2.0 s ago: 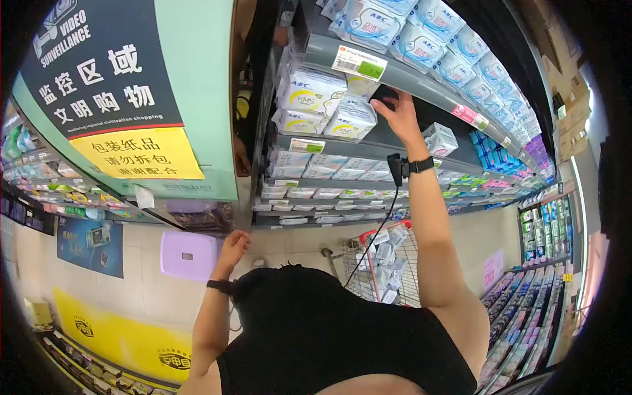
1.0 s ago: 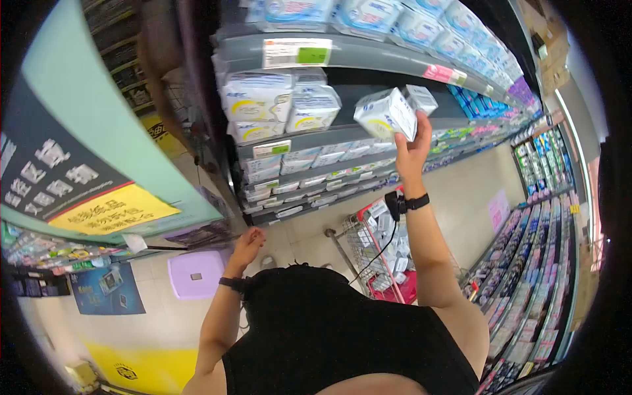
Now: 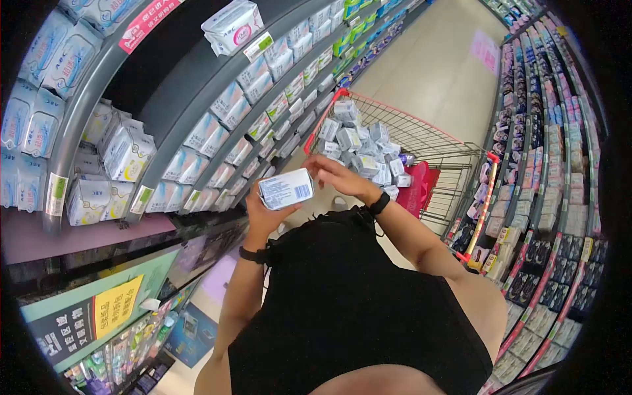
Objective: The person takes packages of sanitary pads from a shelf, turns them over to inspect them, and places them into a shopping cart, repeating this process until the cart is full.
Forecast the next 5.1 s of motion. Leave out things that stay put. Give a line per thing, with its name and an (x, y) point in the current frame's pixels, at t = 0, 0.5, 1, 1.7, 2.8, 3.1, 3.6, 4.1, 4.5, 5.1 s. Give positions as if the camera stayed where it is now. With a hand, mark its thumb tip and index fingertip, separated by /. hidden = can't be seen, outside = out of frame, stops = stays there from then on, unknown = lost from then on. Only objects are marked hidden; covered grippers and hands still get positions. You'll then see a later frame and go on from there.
white and yellow sanitary pad pack: (286, 189) (339, 182) (367, 179) (384, 180) (286, 224) (299, 224) (300, 217) (299, 206) (338, 202) (359, 189)
left hand: (300, 204)/(278, 181) (346, 197)/(325, 168) (379, 192)/(352, 164) (389, 197)/(373, 168) (296, 239)/(279, 205) (305, 238)/(294, 208) (305, 231)/(293, 202) (312, 219)/(289, 192) (340, 210)/(323, 187) (351, 209)/(318, 183)
right hand: (317, 176)/(304, 168) (350, 201)/(339, 156) (375, 199)/(368, 161) (386, 202)/(386, 168) (296, 242)/(293, 212) (301, 245)/(308, 214) (300, 239)/(308, 207) (307, 226)/(307, 188) (351, 202)/(340, 173) (371, 197)/(362, 163)

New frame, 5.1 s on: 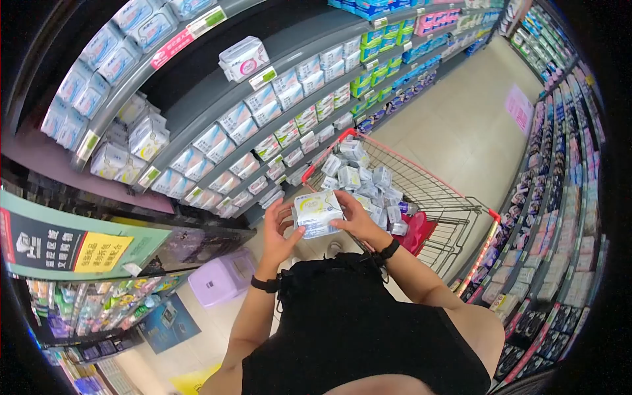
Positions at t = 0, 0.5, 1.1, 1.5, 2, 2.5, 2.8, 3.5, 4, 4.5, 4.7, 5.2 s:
white and yellow sanitary pad pack: (318, 213) (325, 216) (323, 219) (329, 215) (321, 215) (326, 223) (328, 224) (346, 225) (391, 228) (377, 221) hidden hidden
left hand: (304, 229)/(281, 199) (317, 242)/(293, 208) (331, 234)/(313, 207) (339, 241)/(314, 196) (323, 227)/(307, 200) (333, 241)/(316, 208) (332, 236)/(318, 207) (345, 231)/(333, 206) (336, 224)/(334, 214) (311, 232)/(308, 225) (309, 237)/(305, 231) (283, 242)/(280, 235)
right hand: (329, 224)/(329, 192) (339, 213)/(329, 198) (345, 233)/(338, 200) (346, 229)/(342, 192) (340, 242)/(338, 193) (338, 237)/(333, 203) (340, 233)/(336, 205) (353, 237)/(346, 219) (396, 228)/(391, 226) (382, 217)/(380, 217) (368, 195)/(360, 198) (358, 190)/(345, 195)

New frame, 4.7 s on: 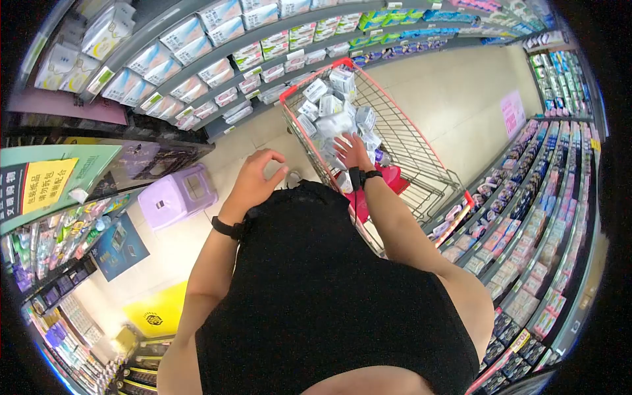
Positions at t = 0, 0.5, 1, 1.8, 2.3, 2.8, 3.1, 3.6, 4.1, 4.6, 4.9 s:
white and yellow sanitary pad pack: hidden hidden hidden hidden outside (196, 69) (179, 152) (186, 160) (173, 150) (199, 146) (215, 148)
left hand: (285, 171)/(281, 162) (252, 172)/(249, 162) (200, 168)/(198, 158) (120, 195)/(119, 191) (114, 194)/(114, 190) (141, 170)/(136, 153) (165, 166)/(154, 126) (172, 169)/(164, 140) (179, 171)/(175, 137) (203, 160)/(187, 125) (216, 161)/(203, 128)
right hand: (353, 134)/(342, 134) (344, 126)/(328, 127) (259, 55)/(228, 57) outside outside (205, 53)/(194, 55) (192, 134)/(186, 144) (201, 133)/(198, 142) (188, 170)/(184, 128) (214, 162)/(211, 120) (229, 165)/(227, 123)

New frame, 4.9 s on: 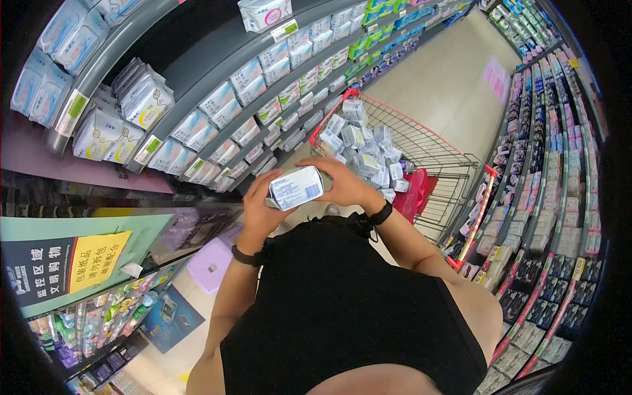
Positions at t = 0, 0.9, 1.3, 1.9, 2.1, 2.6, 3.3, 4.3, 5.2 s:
white and yellow sanitary pad pack: (296, 188) (331, 178) (339, 182) (367, 174) (390, 166) (416, 171) (407, 175) hidden hidden
left hand: (298, 200)/(282, 173) (332, 196)/(318, 161) (345, 200)/(335, 165) (369, 195)/(353, 160) (390, 176)/(367, 142) (402, 191)/(409, 149) (402, 170)/(395, 168) (284, 174)/(272, 162) (195, 215)/(189, 208)
right hand: (311, 199)/(301, 165) (339, 193)/(339, 158) (350, 195)/(351, 164) (382, 194)/(381, 157) (401, 178)/(404, 147) (434, 174)/(430, 154) (421, 185)/(410, 184) (323, 186)/(316, 182) (115, 147)/(104, 105)

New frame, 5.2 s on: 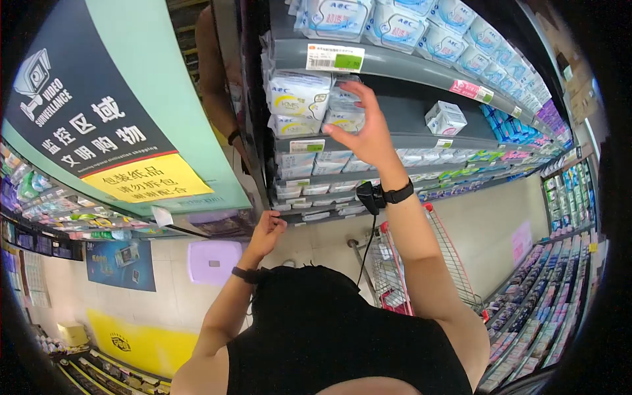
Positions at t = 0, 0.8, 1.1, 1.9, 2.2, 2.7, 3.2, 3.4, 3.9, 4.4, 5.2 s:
white and yellow sanitary pad pack: (299, 96) (361, 201) (353, 244) (365, 252) (366, 233) (351, 240) (334, 250) (332, 255) (338, 259) (321, 252) (307, 239)
left hand: (283, 225)/(279, 215) (295, 238)/(293, 226) (343, 265)/(349, 228) (360, 238)/(366, 228) (352, 251)/(357, 215) (343, 255)/(343, 229) (328, 264)/(329, 239) (325, 270)/(324, 247) (333, 277)/(334, 252) (320, 272)/(324, 254) (306, 258)/(306, 236)
right hand: (327, 129)/(348, 86) (377, 204)/(377, 179) (365, 241)/(361, 232) (368, 272)/(387, 240) (367, 256)/(382, 231) (354, 261)/(367, 238) (333, 264)/(349, 244) (332, 269)/(346, 249) (332, 273)/(348, 257) (317, 265)/(334, 252) (302, 252)/(320, 231)

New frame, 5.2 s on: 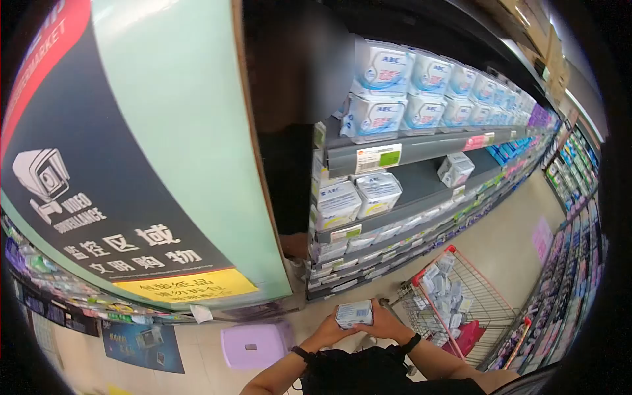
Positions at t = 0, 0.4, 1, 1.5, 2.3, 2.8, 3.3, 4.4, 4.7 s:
white and yellow sanitary pad pack: (354, 314) (348, 314) (347, 317) (354, 317) (356, 316) (353, 313) (350, 300) (345, 316) (344, 317)
left hand: (356, 331)/(351, 311) (354, 329)/(341, 309) (351, 332)/(337, 313) (358, 331)/(346, 312) unknown
right hand: (355, 327)/(367, 305) (349, 328)/(361, 305) (349, 331)/(353, 309) (362, 323)/(358, 308) (368, 312)/(358, 303) (365, 312)/(357, 298) (358, 310)/(354, 296) (353, 316)/(344, 301) (351, 316)/(342, 302)

